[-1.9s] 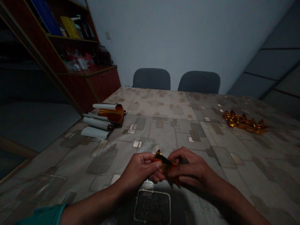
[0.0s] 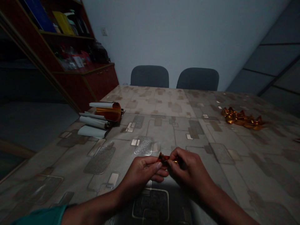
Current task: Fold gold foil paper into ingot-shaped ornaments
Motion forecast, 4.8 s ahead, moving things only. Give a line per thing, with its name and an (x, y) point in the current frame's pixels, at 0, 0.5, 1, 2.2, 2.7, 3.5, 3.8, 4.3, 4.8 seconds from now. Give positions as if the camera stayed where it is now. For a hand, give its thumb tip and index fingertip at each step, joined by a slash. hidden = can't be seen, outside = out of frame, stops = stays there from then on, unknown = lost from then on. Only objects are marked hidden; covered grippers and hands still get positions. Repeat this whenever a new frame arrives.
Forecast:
left hand: (166, 163)/(169, 165) (165, 163)/(168, 164) (165, 162)/(167, 164) (167, 164)/(168, 165) (166, 163)/(166, 164) (162, 160)/(162, 161) stops
right hand: (170, 161)/(171, 166) (166, 164)/(168, 169) (166, 167)/(166, 168) (170, 163)/(170, 170) (166, 165)/(167, 170) (167, 163)/(165, 163) (169, 164)/(166, 154) (171, 159)/(168, 156) (172, 161)/(169, 152)

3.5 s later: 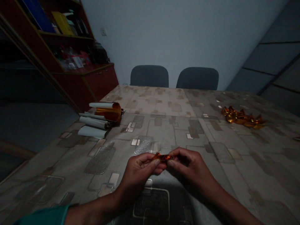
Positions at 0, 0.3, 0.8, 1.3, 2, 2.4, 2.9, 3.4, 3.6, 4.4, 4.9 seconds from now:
folded gold foil paper: (163, 157) (164, 156) (162, 156) (163, 157) (163, 157) (164, 159) (162, 159) (162, 158) (163, 158) (164, 165) (163, 159)
left hand: (163, 159)/(162, 161) (162, 159)/(162, 161) (164, 158)/(162, 160) (165, 158)/(163, 160) (165, 160)/(165, 161) (165, 162)/(169, 163) (165, 161)/(167, 162) (163, 158)/(166, 160) (163, 159)/(166, 160) (164, 168)/(169, 176) (164, 163)/(166, 164)
right hand: (167, 163)/(165, 162) (169, 163)/(166, 154) (171, 159)/(168, 156) (172, 161)/(169, 152) (170, 163)/(167, 162) (169, 161)/(169, 168) (166, 163)/(166, 170) (169, 160)/(168, 166) (169, 161)/(168, 165) (164, 165)/(163, 167) (166, 162)/(164, 158)

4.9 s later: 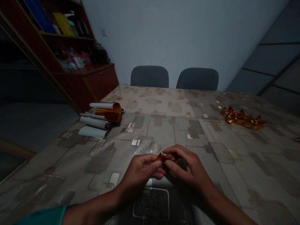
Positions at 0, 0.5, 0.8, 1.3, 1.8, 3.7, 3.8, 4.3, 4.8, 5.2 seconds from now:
folded gold foil paper: (163, 159) (163, 155) (163, 156) (163, 153) (164, 156) (166, 168) (167, 167) (165, 171) (167, 167) (167, 167)
left hand: (164, 163)/(166, 164) (163, 157)/(164, 157) (162, 157)/(157, 154) (163, 156)/(158, 157) (162, 156)/(159, 160) (163, 168)/(167, 169) (162, 168)/(165, 167) (164, 169)/(165, 172) (164, 168)/(161, 168) (164, 164)/(162, 168)
right hand: (166, 162)/(164, 158) (171, 160)/(170, 159) (168, 161)/(169, 163) (168, 160)/(170, 155) (169, 161)/(169, 162) (169, 163)/(166, 173) (170, 160)/(169, 173) (168, 171)/(165, 177) (169, 162)/(167, 168) (168, 165)/(167, 173)

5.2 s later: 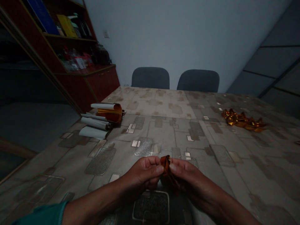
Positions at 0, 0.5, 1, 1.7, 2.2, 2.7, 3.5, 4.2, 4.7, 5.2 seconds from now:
folded gold foil paper: (167, 169) (167, 170) (164, 172) (166, 169) (164, 163) (164, 166) (166, 171) (166, 171) (166, 172) (163, 172)
left hand: (164, 166)/(162, 170) (165, 169)/(166, 172) (165, 171)/(165, 171) (164, 165)/(162, 166) (163, 163)/(160, 163) (163, 169)/(164, 168) (164, 170)/(165, 169) (165, 172)/(166, 172) (166, 177)/(167, 172) (164, 172)/(165, 172)
right hand: (169, 167)/(167, 176) (168, 169)/(168, 181) (165, 168)/(166, 177) (169, 161)/(170, 172) (164, 167)/(169, 171) (167, 174)/(171, 174) (167, 170)/(174, 167) (165, 175)/(171, 171) (164, 176)/(171, 170) (165, 171)/(170, 170)

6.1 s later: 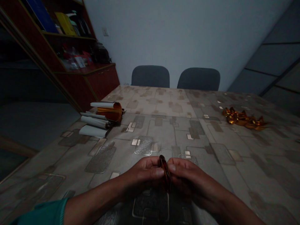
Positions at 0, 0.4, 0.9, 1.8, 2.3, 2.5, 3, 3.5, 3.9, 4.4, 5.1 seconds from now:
folded gold foil paper: (165, 171) (165, 172) (167, 171) (162, 156) (164, 155) (164, 154) (163, 155) (163, 155) (163, 155) (162, 155) (165, 154)
left hand: (165, 172)/(169, 174) (166, 173)/(167, 175) (163, 165)/(169, 171) (161, 155)/(164, 155) (165, 160)/(164, 167) (165, 160)/(163, 170) (164, 161)/(164, 169) (165, 162)/(161, 168) (164, 159)/(160, 161) (162, 157)/(161, 158) (162, 155)/(162, 157)
right hand: (168, 166)/(173, 177) (169, 168)/(172, 181) (168, 167)/(168, 177) (169, 168)/(166, 167) (171, 163)/(173, 168) (170, 162)/(174, 168) (168, 160)/(171, 169) (169, 160)/(169, 165) (169, 160)/(166, 162) (170, 161)/(167, 156) (170, 161)/(169, 158)

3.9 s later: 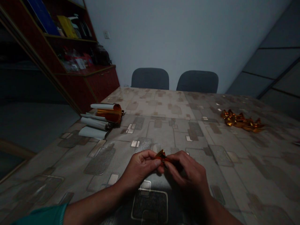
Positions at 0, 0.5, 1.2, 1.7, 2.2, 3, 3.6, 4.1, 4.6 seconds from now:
folded gold foil paper: (162, 157) (161, 157) (164, 155) (164, 156) (166, 166) (165, 166) (165, 170) (166, 172) (164, 176)
left hand: (163, 161)/(160, 163) (161, 159)/(160, 159) (161, 156)/(161, 159) (163, 158)/(165, 158) (165, 164)/(165, 166) (164, 164)/(165, 164) (163, 169)/(164, 170) (164, 170)/(163, 173) (162, 172)/(160, 171)
right hand: (168, 162)/(165, 164) (169, 162)/(166, 157) (169, 163)/(168, 159) (168, 164)/(166, 161) (170, 161)/(170, 167) (170, 162)/(165, 169) (168, 178)/(161, 175) (168, 178)/(164, 177) (168, 176)/(165, 183)

